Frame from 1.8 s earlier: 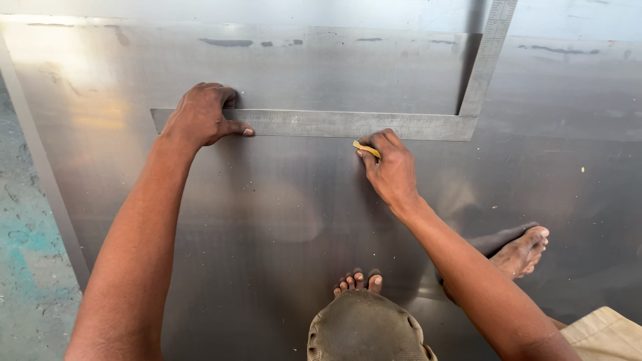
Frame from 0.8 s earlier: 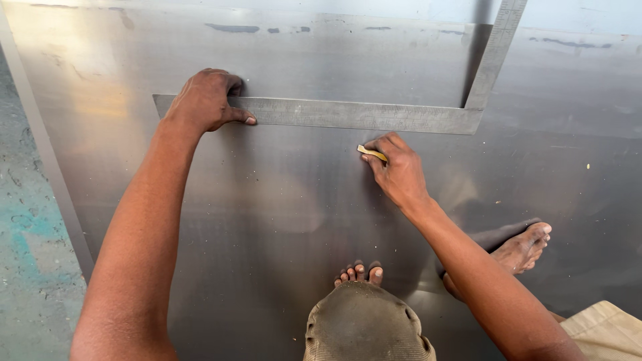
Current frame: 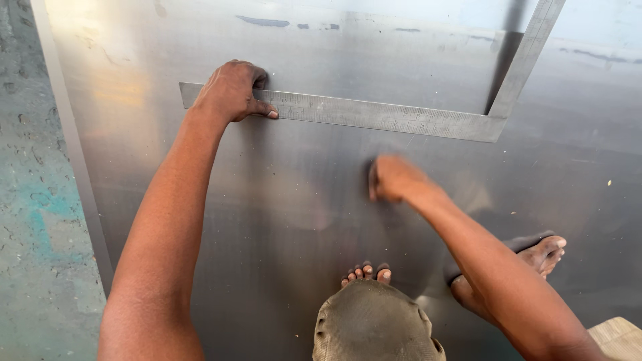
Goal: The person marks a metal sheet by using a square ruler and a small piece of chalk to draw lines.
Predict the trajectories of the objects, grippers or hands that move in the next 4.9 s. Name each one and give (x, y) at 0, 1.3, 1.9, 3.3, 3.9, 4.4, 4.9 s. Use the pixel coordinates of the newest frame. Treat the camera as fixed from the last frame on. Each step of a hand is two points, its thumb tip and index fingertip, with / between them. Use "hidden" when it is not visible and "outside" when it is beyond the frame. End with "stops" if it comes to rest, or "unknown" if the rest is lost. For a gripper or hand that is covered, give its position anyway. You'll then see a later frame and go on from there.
L-shaped steel square ruler: (379, 116) (381, 116) (379, 114) (378, 123) (379, 118) (247, 110) (246, 111)
left hand: (275, 120)/(253, 95) (277, 118)/(258, 91) (278, 117)/(261, 88) (280, 123)/(265, 91) (279, 118)/(266, 86) (148, 111)/(122, 81) (157, 119)/(135, 83)
right hand: (376, 181)/(374, 184) (358, 137)/(360, 127) (360, 150)/(358, 151) (433, 128)/(441, 124) (437, 130)/(454, 128) (307, 150)/(310, 152) (316, 151)/(316, 153)

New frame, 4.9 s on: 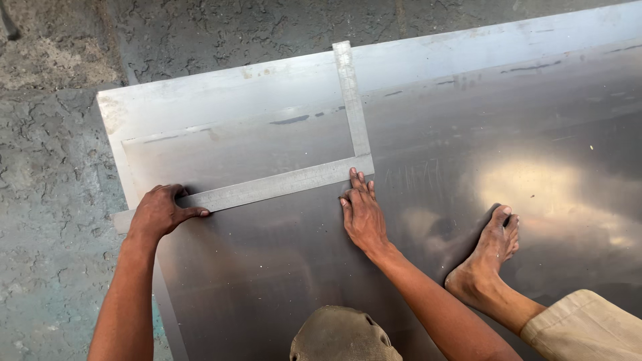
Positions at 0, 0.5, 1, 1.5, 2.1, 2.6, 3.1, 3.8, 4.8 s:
small yellow chalk piece: hidden hidden (363, 212) (327, 192) (319, 189) (328, 193) (323, 202) (320, 194) (320, 196)
right hand: (346, 198)/(345, 200) (346, 202)/(347, 204) (360, 217)/(357, 208) (324, 197)/(324, 190) (326, 189)/(326, 189) (325, 195)/(326, 189) (330, 210)/(330, 212) (317, 197)/(317, 193) (318, 198)/(317, 192)

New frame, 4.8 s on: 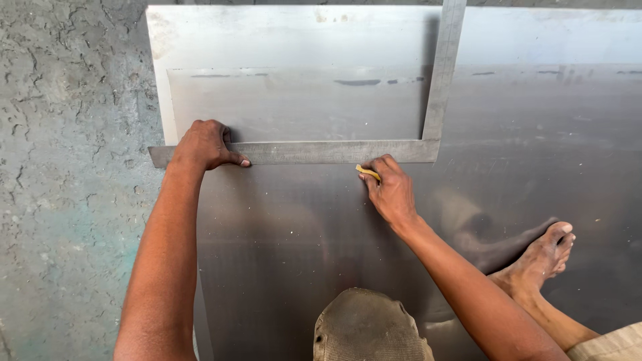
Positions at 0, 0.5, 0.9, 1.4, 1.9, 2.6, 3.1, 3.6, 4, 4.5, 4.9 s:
small yellow chalk piece: (368, 171) (365, 170) (362, 169) (359, 167) (355, 166) (356, 169) (351, 165) (359, 169) (355, 168) (351, 168) (342, 165)
right hand: (365, 174)/(366, 167) (366, 190)/(362, 193) (358, 171)/(360, 166) (369, 221)/(368, 218) (363, 169)/(362, 168) (354, 171)/(357, 168) (360, 168)/(358, 166) (354, 170)/(356, 164) (354, 200)/(350, 200) (346, 169)/(347, 164) (350, 166)/(348, 165)

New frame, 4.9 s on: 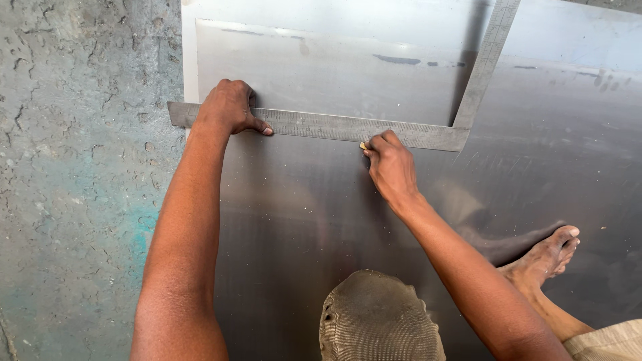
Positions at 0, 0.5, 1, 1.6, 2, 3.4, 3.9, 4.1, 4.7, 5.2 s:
L-shaped steel square ruler: (351, 129) (350, 129) (352, 131) (349, 133) (338, 132) (259, 122) (268, 123) stops
small yellow chalk piece: (363, 146) (372, 152) (364, 148) hidden hidden hidden (301, 150) (302, 149) (300, 146) (298, 144)
left hand: (269, 137)/(247, 108) (270, 139)/(246, 115) (271, 140)/(248, 116) (266, 141)/(250, 114) (253, 132)/(240, 101) (185, 134)/(166, 100) (188, 133)/(168, 105) (188, 134)/(169, 107) (191, 134)/(172, 98) (190, 135)/(172, 107)
right hand: (371, 148)/(369, 147) (369, 155)/(372, 149) (367, 150)/(368, 148) (416, 142)/(421, 141) (388, 167)/(392, 172) (336, 182)/(339, 171) (301, 156)/(301, 148) (298, 150)/(299, 145) (304, 168)/(301, 162) (306, 147)/(304, 147)

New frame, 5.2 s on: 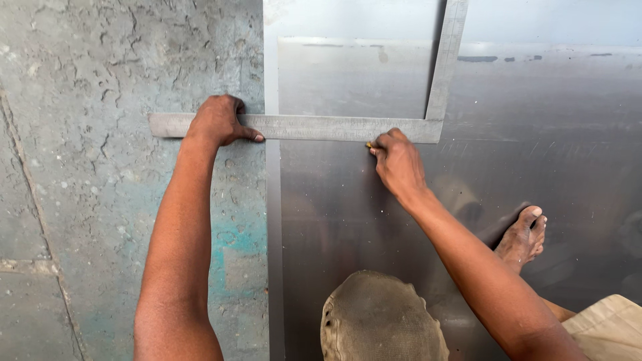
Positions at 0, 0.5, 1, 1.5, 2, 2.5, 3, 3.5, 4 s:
small yellow chalk piece: (369, 145) (366, 149) (355, 143) (354, 144) (363, 148) (355, 145) (366, 148) (355, 144) (352, 149)
right hand: (378, 148)/(375, 147) (361, 153)/(364, 145) (363, 149)/(360, 146) (363, 147)/(361, 146) (359, 152)/(360, 144) (363, 147)/(361, 145) (363, 151)/(366, 144) (364, 147)/(362, 146) (349, 151)/(349, 143)

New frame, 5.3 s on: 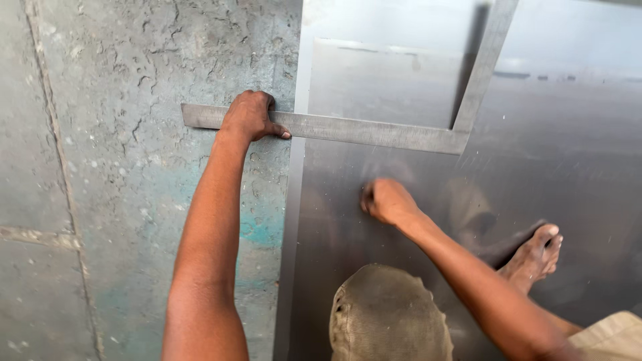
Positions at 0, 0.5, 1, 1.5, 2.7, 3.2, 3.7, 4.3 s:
L-shaped steel square ruler: (356, 131) (357, 130) (358, 129) (356, 129) hidden outside outside outside
small yellow chalk piece: hidden (360, 147) (362, 150) (369, 150) hidden hidden hidden outside
right hand: (370, 197)/(364, 190) (366, 151)/(365, 148) (369, 151)/(368, 154) (363, 150)/(364, 145) outside outside outside outside

